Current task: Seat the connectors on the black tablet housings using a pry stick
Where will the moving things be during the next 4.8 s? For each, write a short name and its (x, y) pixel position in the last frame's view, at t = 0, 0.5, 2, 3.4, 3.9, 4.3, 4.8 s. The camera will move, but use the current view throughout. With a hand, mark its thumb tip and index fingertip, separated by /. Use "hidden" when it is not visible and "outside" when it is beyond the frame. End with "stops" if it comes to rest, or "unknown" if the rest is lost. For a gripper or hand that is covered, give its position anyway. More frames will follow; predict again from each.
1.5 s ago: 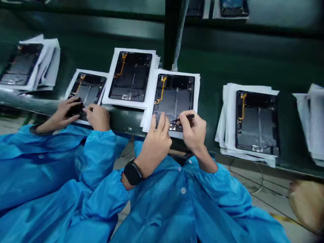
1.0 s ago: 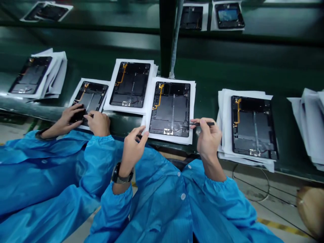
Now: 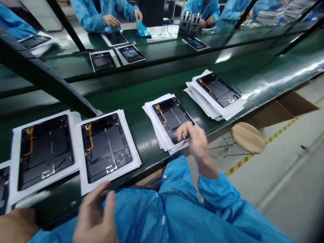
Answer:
black pry stick: hidden hidden hidden (137, 147) (135, 148) (136, 149) (131, 141)
black tablet housing on white sheet: (174, 119) (175, 119) (174, 119) (103, 148) (104, 145) stops
left hand: (112, 190)/(100, 180) (172, 144)/(168, 147) (167, 132)/(164, 135) (83, 179)/(87, 176) (87, 176)/(84, 169) (92, 182)/(83, 172) (91, 183)/(84, 176)
right hand: (191, 122)/(186, 136) (195, 123)/(196, 128) (198, 128)/(198, 137) (123, 153)/(131, 151) (124, 152)/(128, 152) (127, 150)/(128, 145) (123, 142)/(122, 136)

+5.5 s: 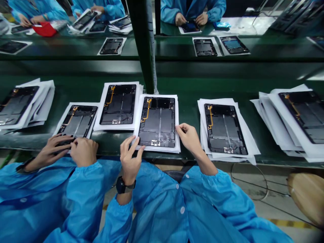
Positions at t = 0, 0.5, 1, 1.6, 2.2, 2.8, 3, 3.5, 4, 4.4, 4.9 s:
black pry stick: (184, 130) (188, 137) (188, 138) (201, 132) (180, 136) (181, 138) (178, 139) (171, 137) stops
left hand: (143, 146)/(141, 137) (142, 147)/(135, 137) (143, 148)/(134, 136) (162, 144)/(164, 139) (165, 150)/(167, 138) (162, 151)/(166, 141) (162, 151)/(166, 141) (158, 151)/(163, 141) stops
right hand: (176, 126)/(178, 132) (182, 136)/(180, 134) (182, 136)/(180, 133) (195, 131)/(189, 132) (178, 136)/(175, 138) (179, 138)/(175, 140) (177, 138)/(173, 140) (171, 134)/(168, 138) stops

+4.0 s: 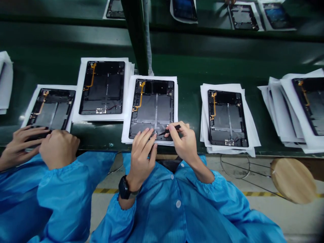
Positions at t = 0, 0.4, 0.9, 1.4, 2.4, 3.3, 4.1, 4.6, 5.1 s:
black pry stick: (169, 131) (170, 130) (169, 130) (176, 127) (169, 129) (171, 129) (176, 126) stops
left hand: (154, 146)/(160, 135) (154, 146)/(159, 135) (154, 146)/(159, 135) (161, 149)/(162, 135) (167, 150)/(164, 135) (160, 149)/(159, 136) (162, 147)/(160, 134) unknown
right hand: (169, 126)/(166, 132) (169, 125)/(166, 131) (169, 126)/(166, 131) (178, 121)/(174, 126) (169, 125)/(166, 130) (172, 123)/(169, 129) (177, 120)/(174, 126) stops

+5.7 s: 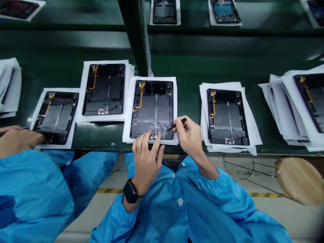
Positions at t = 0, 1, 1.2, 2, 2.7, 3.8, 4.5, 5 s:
black pry stick: (176, 125) (178, 131) (179, 127) (170, 130) (171, 132) stops
left hand: (161, 147)/(160, 135) (160, 147)/(159, 135) (157, 148)/(158, 136) stops
right hand: (177, 119)/(175, 125) (175, 130)/(171, 131) (179, 125)/(174, 129) (166, 129)/(163, 133) (168, 131)/(163, 134) (169, 134)/(164, 135) stops

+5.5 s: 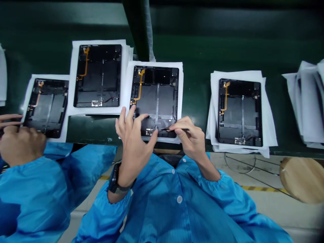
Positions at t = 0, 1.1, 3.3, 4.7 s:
black pry stick: (175, 130) (187, 125) (167, 128) (166, 132)
left hand: (154, 130)/(149, 118) (155, 130)/(151, 119) (116, 161)/(117, 155) (127, 133)/(129, 135)
right hand: (176, 129)/(170, 131) (186, 124)/(180, 127) (164, 123)/(161, 128) (165, 129)/(162, 136)

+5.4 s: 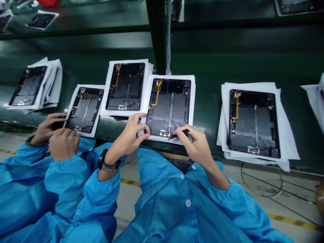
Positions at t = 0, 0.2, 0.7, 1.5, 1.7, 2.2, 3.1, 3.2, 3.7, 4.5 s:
black pry stick: (178, 135) (179, 135) (175, 130) (171, 129) (171, 130) (171, 131) (170, 134) (170, 134) (173, 133) (175, 134)
left hand: (148, 133)/(149, 135) (148, 132)/(148, 135) (145, 132)/(148, 133) (144, 130)/(146, 129) (143, 129)/(146, 129) (144, 129)/(145, 129) (145, 131)/(147, 129) (144, 131)/(146, 129) (145, 130)/(144, 131) (144, 129)/(143, 132)
right hand: (178, 131)/(175, 137) (177, 131)/(174, 136) (170, 129)/(168, 133) (166, 128)/(164, 133) (166, 129)/(164, 134) (166, 129)/(164, 134) (168, 131)/(166, 136) (168, 131)/(166, 136) (171, 130)/(169, 137) (173, 131)/(170, 136)

